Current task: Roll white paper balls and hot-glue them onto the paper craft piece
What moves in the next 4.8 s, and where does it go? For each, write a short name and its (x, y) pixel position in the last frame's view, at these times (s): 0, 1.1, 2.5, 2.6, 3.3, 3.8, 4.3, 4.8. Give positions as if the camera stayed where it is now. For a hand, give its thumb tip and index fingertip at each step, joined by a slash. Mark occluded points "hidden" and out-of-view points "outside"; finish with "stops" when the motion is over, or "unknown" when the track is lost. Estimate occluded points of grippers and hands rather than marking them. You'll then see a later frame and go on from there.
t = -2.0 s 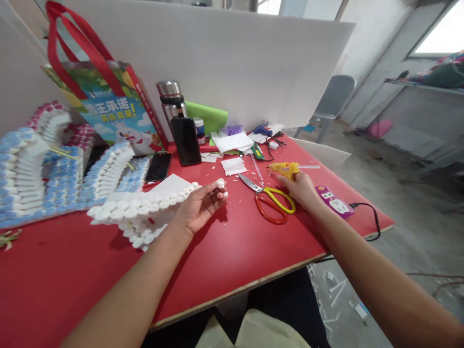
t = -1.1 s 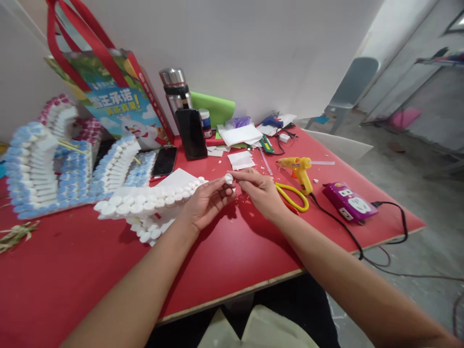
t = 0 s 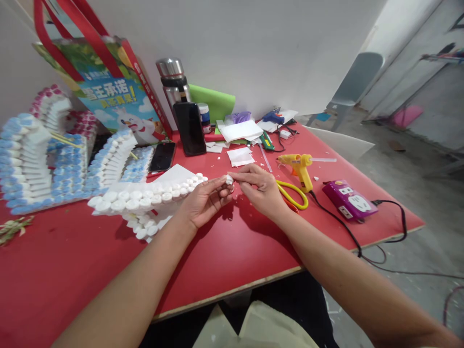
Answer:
right hand: (245, 183)/(227, 176) (241, 184)/(227, 181) (240, 178)/(235, 173) (239, 180)/(233, 176) (240, 184)/(232, 184) (239, 187)/(232, 187) (236, 189)/(231, 191) (236, 191)/(230, 191)

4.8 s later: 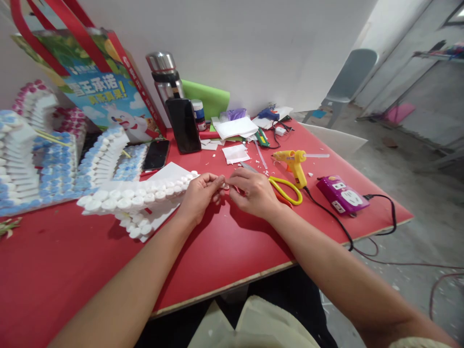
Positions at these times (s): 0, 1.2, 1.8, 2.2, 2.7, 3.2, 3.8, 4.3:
small white paper ball: (225, 185) (233, 182) (226, 176) (223, 173) (221, 174) (224, 174) (229, 179) (230, 178)
red and yellow scissors: (277, 187) (277, 187) (277, 187) (277, 187) (269, 184) (264, 189) (256, 196) (254, 198)
left hand: (227, 175)/(224, 186) (234, 185)/(233, 174) (227, 178)/(227, 173) (224, 178)/(222, 171) (222, 177)/(223, 172) (223, 179)/(222, 173) (230, 185)/(230, 180) (232, 185)/(232, 183)
right hand: (230, 188)/(224, 189) (239, 166)/(241, 169) (236, 167)/(238, 174) (278, 182)/(286, 197) (278, 198)/(275, 187) unknown

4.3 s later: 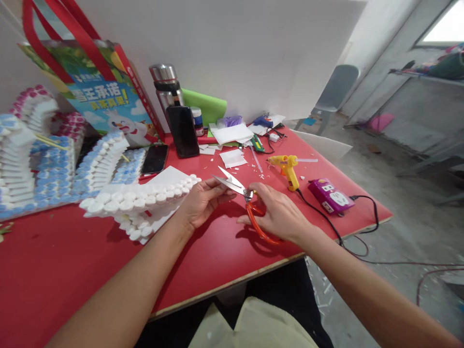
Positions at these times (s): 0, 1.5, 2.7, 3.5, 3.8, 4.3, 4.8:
red and yellow scissors: (252, 199) (269, 194) (264, 205) (271, 201) (261, 204) (261, 204) (268, 204)
left hand: (231, 188)/(231, 185) (232, 191)/(232, 171) (236, 193)/(233, 180) (232, 188)/(230, 180) (232, 189)/(231, 182) (234, 189)/(231, 185) (236, 192)/(233, 182)
right hand: (241, 217)/(249, 194) (257, 206)/(266, 190) (254, 220)/(260, 197) (259, 216)/(264, 194) (249, 218)/(256, 196) (249, 216)/(257, 197) (257, 217)/(263, 196)

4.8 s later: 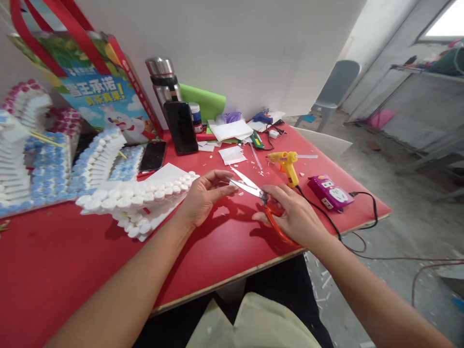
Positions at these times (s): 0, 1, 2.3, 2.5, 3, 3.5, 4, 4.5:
small white paper ball: (233, 183) (232, 181) (227, 180) (226, 181) (229, 182) (212, 172) (211, 176) (212, 178)
red and yellow scissors: (267, 201) (265, 203) (264, 181) stops
left hand: (235, 188)/(232, 179) (235, 187)/(226, 174) (231, 183)/(227, 178) (231, 185)/(229, 181) (232, 184)/(230, 181) (212, 175)/(211, 168) (213, 177)/(215, 170) (215, 179)/(220, 174)
right hand: (256, 214)/(262, 192) (257, 213)/(262, 196) (229, 181)/(227, 177) (230, 179)/(227, 183) (243, 174)/(242, 179) (251, 171)/(244, 167) (234, 188)/(229, 183) (235, 181)/(229, 181)

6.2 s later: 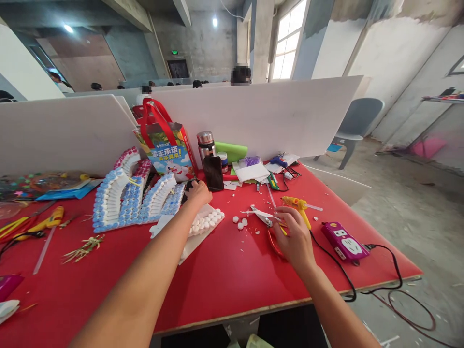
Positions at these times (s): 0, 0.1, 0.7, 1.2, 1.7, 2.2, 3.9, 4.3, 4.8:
white paper sheet: (262, 214) (264, 213) (276, 233) (257, 247) (258, 251) (256, 254) (263, 271) (263, 274) (264, 270)
right hand: (276, 220)/(275, 220) (280, 221)/(280, 223) (292, 237)/(293, 238) (293, 234)/(287, 233) (289, 236)/(292, 240) (265, 242)/(262, 233) (266, 248)/(261, 252) (266, 252)/(260, 254) (261, 254)/(258, 250)

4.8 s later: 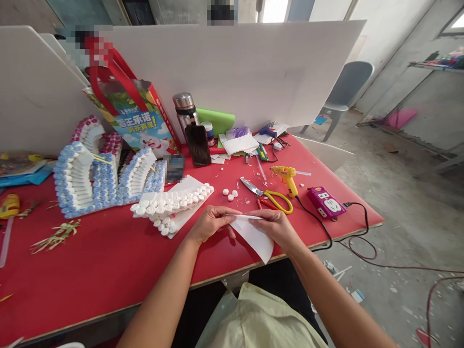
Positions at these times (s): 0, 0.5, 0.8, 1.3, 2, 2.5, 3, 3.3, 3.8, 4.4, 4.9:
white paper sheet: (253, 235) (253, 236) (256, 237) (256, 235) (256, 239) (256, 243) (261, 242) (258, 235) (256, 235) (232, 221) (234, 219)
left hand: (237, 219)/(241, 217) (237, 219)/(241, 216) (239, 220)/(245, 215) (238, 220)/(244, 215) (234, 220)/(238, 219) (232, 218)/(236, 217) (230, 218)/(237, 219) (233, 217)/(238, 215) (234, 212)/(236, 217) (229, 225)/(227, 231) (231, 218)/(232, 235)
right hand: (250, 221)/(247, 218) (256, 226)/(249, 224) (253, 222)/(247, 217) (250, 224)/(246, 222) (282, 212)/(272, 207) (232, 218)/(237, 229) (233, 215)/(239, 224) (238, 212)/(244, 218) (240, 216)/(242, 224) (237, 225)/(239, 231) (240, 221)/(240, 230)

